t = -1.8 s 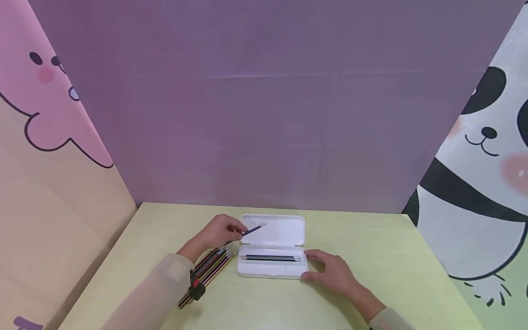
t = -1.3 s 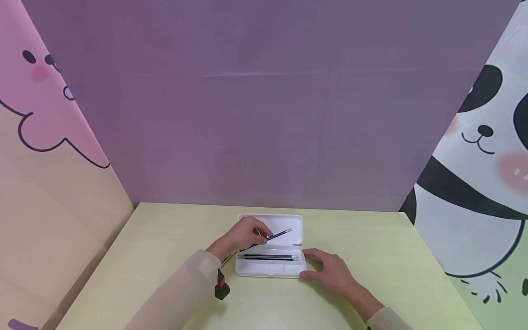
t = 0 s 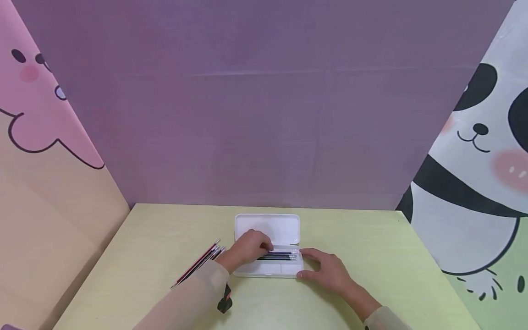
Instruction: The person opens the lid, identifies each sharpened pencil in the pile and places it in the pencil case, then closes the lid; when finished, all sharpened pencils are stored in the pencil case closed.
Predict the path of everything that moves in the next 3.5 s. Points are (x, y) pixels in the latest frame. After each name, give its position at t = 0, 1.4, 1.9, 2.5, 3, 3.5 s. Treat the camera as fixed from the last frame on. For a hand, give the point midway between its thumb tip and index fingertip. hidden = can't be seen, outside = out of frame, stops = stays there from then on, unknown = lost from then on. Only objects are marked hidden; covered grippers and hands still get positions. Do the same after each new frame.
left hand: (280, 248) (232, 239) (213, 249) (212, 253) stops

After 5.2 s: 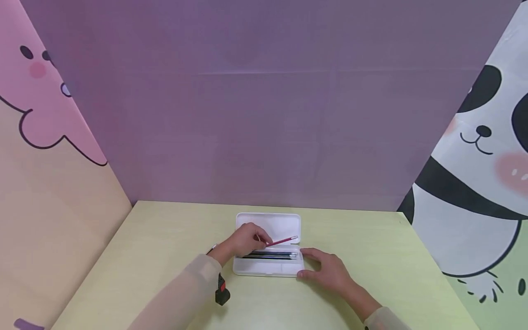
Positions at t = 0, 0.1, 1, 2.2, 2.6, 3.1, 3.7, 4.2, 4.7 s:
red pencil: (269, 245) (269, 247) (268, 255) stops
left hand: (278, 242) (277, 244) (277, 252) (259, 245) (234, 245) (217, 248) (214, 254) stops

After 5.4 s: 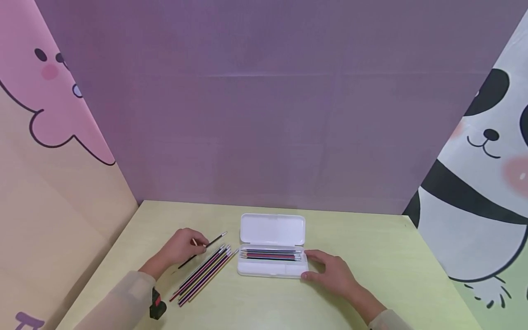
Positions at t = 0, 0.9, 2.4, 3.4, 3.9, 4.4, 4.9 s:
dark green striped pencil: (202, 249) (267, 238) (273, 253) hidden hidden hidden hidden
left hand: (220, 244) (280, 235) (283, 254) (252, 242) (224, 246) (220, 252) (219, 256)

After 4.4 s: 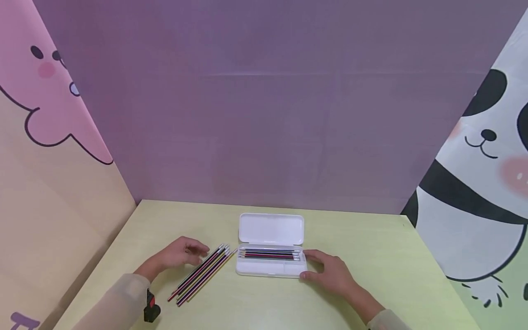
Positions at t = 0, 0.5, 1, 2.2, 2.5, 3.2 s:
black striped pencil: (197, 270) (197, 270) (199, 263) (220, 239) (249, 237) (273, 247)
left hand: (218, 252) (218, 256) (218, 255) (232, 237) (259, 234) (284, 244)

